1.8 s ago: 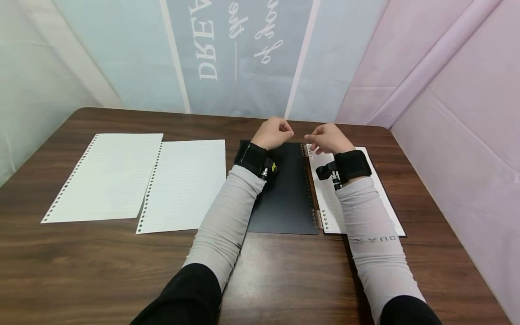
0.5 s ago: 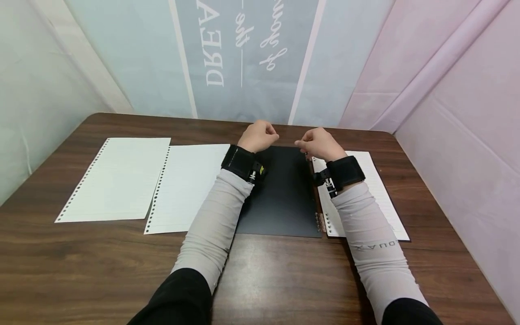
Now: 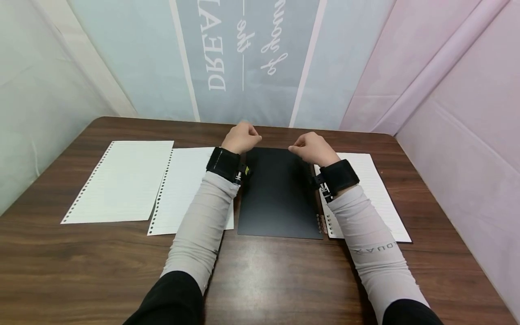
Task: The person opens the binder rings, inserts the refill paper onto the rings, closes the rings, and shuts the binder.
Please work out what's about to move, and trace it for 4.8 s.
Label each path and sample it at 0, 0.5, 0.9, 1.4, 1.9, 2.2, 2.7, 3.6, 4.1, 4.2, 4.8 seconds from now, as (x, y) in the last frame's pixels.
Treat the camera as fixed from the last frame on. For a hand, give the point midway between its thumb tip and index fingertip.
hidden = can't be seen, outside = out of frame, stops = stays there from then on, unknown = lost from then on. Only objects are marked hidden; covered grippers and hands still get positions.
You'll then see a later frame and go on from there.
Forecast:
left hand: (263, 138) (250, 135) (235, 134) (210, 133) (182, 142) (172, 149) (165, 154) (171, 162) (175, 165) (178, 166) (189, 157)
right hand: (296, 148) (290, 145) (285, 137) (271, 142) (259, 146) (252, 147) (240, 149) (235, 150) (232, 150) (231, 150) (226, 155)

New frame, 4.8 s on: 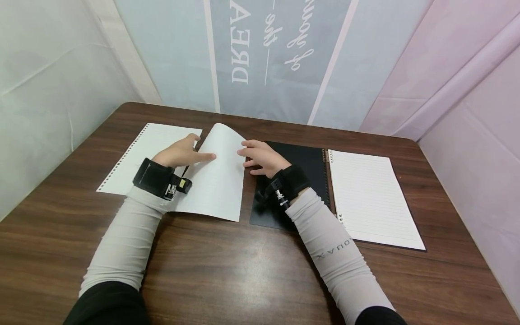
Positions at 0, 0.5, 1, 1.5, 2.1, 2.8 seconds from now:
white hole-punched refill sheet: (214, 172) (215, 171) (211, 172) (210, 169) (207, 157) (203, 151)
left hand: (208, 146) (204, 137) (188, 134) (196, 141) (191, 132) (188, 122)

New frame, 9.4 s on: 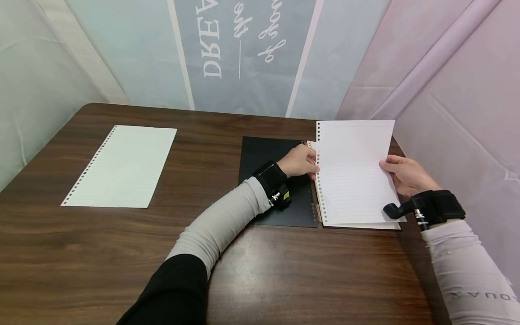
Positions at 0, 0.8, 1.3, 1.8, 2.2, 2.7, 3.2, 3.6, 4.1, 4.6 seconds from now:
white hole-punched refill sheet: (354, 172) (352, 174) (351, 175) (351, 175) (348, 178) stops
left hand: (320, 168) (319, 164) (332, 181) (342, 213) (337, 220) (337, 220) (315, 161) (317, 140) (321, 146) (317, 149)

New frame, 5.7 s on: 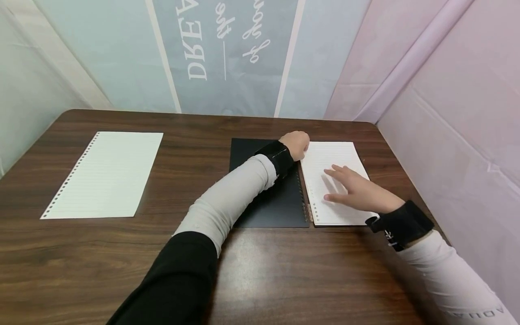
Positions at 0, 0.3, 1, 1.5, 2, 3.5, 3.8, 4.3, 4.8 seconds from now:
left hand: (306, 151) (313, 153) (323, 193) (319, 201) (319, 199) (262, 164) (247, 158) (211, 150) (172, 141)
right hand: (330, 185) (328, 201) (326, 214) (326, 216) (327, 211) (300, 161) (290, 156) (273, 139) (254, 136)

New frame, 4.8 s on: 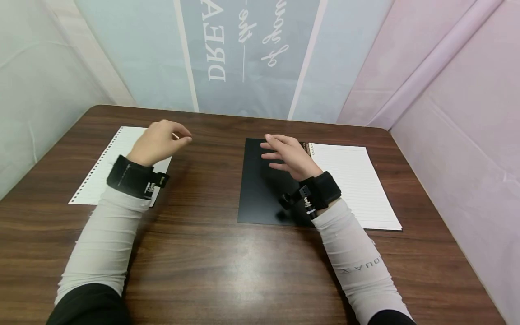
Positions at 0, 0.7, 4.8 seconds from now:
left hand: (192, 137) (131, 133) unknown
right hand: (270, 136) (255, 137) (203, 153)

